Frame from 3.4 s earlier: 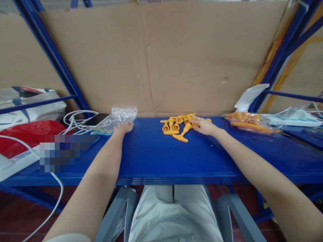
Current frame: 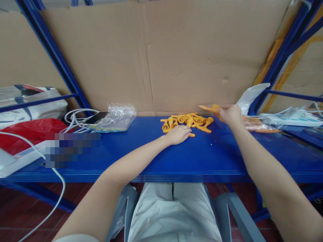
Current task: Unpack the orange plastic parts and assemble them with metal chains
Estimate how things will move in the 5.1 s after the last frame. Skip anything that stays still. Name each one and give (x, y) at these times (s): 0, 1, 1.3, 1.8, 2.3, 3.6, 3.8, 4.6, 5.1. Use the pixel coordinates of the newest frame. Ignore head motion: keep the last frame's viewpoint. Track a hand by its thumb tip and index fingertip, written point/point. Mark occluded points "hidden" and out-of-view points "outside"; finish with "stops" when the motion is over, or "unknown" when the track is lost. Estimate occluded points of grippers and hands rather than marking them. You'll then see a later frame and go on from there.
clear plastic bag with colorful header: (218, 111) (204, 118) (204, 117) (195, 111) (180, 120) (175, 115) (175, 114) (174, 111) (174, 105)
left hand: (189, 134)/(191, 133) (189, 133)/(191, 132) (189, 133)/(191, 131) (189, 133)/(191, 132) (182, 121)/(178, 107) (169, 115)/(168, 110) (171, 117)/(170, 112) (168, 107)/(169, 104) (164, 94)/(163, 95)
right hand: (220, 109)/(219, 108) (202, 120)/(203, 113) (203, 118)/(204, 114) (204, 115)/(202, 106) (194, 119)/(188, 110) (190, 123)/(186, 115) (186, 127)/(182, 119) (192, 110)/(189, 112) (189, 93)/(187, 95)

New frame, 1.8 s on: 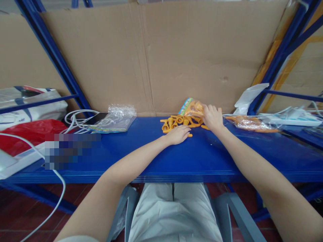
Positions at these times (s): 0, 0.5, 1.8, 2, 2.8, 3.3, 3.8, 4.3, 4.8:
clear plastic bag with colorful header: (194, 111) (179, 120) (175, 115) (175, 115) (174, 112) (174, 105) (177, 99) (178, 93) (179, 75)
left hand: (189, 133)/(191, 132) (182, 121)/(177, 107) (169, 115)/(168, 110) (171, 117)/(170, 113) (168, 107)/(169, 104) (164, 94)/(162, 95) (165, 83)/(163, 84) (170, 94)/(167, 95) (158, 76)/(160, 75)
right hand: (203, 115)/(202, 106) (194, 119)/(187, 110) (189, 123)/(185, 115) (186, 127)/(182, 119) (192, 110)/(188, 112) (188, 94)/(187, 95) (189, 77)/(192, 81) (191, 69)/(195, 74) (209, 42)/(202, 57)

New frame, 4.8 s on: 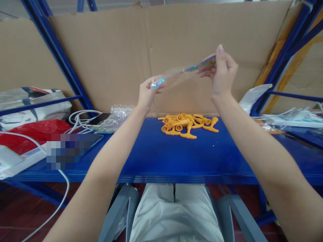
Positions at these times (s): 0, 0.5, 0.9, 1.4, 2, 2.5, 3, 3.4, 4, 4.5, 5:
clear plastic bag with colorful header: (181, 76) (174, 114) (174, 112) (178, 113) (176, 108) (181, 115) (180, 120) (181, 120) (181, 124) (182, 126) (180, 130)
left hand: (160, 77)/(162, 77) (166, 114)/(163, 111) (163, 112)/(163, 107) (166, 112)/(163, 111) (159, 106)/(158, 111) (162, 111)/(163, 115) (169, 108)/(165, 117) (166, 108)/(165, 117) (168, 109)/(165, 118) (169, 108)/(166, 119) (165, 111)/(163, 116)
right hand: (211, 44)/(204, 59) (187, 115)/(188, 119) (187, 114)/(188, 114) (187, 112)/(192, 117) (189, 107)/(190, 115) (192, 105)/(194, 114) (192, 105)/(194, 113) (194, 105)/(196, 112) (193, 106)/(196, 113) (197, 103)/(199, 113) (191, 110)/(192, 111)

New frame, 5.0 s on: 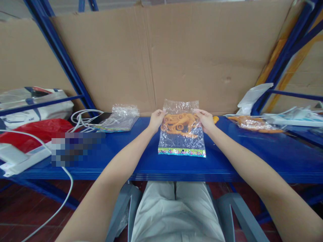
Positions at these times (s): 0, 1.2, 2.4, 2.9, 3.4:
clear plastic bag with colorful header: (182, 128) (195, 113) (122, 116) stops
left hand: (166, 110)/(164, 115) (188, 135)/(199, 127) (120, 128)/(124, 127) unknown
right hand: (192, 109)/(192, 110) (211, 104)/(211, 102) (196, 108)/(195, 105) (185, 125)/(183, 125) (189, 127)/(186, 125)

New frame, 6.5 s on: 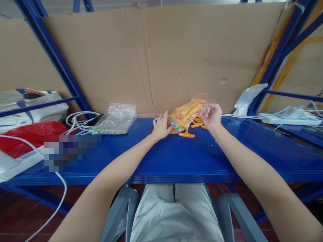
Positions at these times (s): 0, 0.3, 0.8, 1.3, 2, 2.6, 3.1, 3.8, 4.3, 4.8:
clear plastic bag with colorful header: (188, 114) (185, 122) (187, 124) (186, 126) (185, 125) (187, 128) (186, 123) (179, 117) (184, 112) (188, 111)
left hand: (171, 126)/(168, 110) (170, 129)/(175, 115) (172, 126)/(178, 118) (173, 124)/(180, 117) (170, 125)/(177, 117) (173, 128)/(179, 121) (169, 123)/(175, 113) (164, 122)/(169, 109) (168, 119)/(174, 109) (174, 113)/(177, 108)
right hand: (207, 102)/(210, 109) (199, 110)/(203, 114) (199, 108)/(203, 115) (199, 112)/(199, 113) (198, 115)/(198, 113) (203, 114)/(201, 114) (205, 109)/(200, 109) (184, 119)/(184, 114) (193, 106)/(194, 105) (197, 107)/(198, 108)

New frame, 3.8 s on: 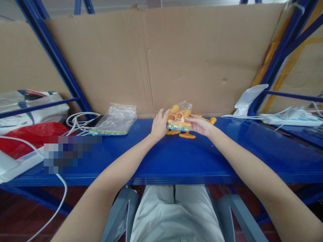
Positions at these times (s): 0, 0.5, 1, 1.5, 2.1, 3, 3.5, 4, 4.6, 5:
clear plastic bag with colorful header: (180, 118) (184, 112) (188, 111) (183, 98) (152, 51) (117, 120) stops
orange T-shaped plastic handle: hidden hidden hidden hidden hidden (191, 121) (191, 121) (190, 119) (189, 110) (184, 106)
left hand: (164, 123)/(169, 109) (168, 119)/(175, 109) (174, 113)/(178, 108) (171, 91)/(168, 92) (131, 46)/(138, 35) (113, 121)/(109, 120) unknown
right hand: (184, 120)/(185, 115) (193, 107)/(194, 105) (197, 108)/(199, 109) (194, 76)/(195, 79) (177, 57)/(174, 57) (198, 115)/(193, 115) (190, 129)/(190, 128) (191, 124)/(192, 127) (190, 116)/(191, 117) (180, 115)/(181, 115)

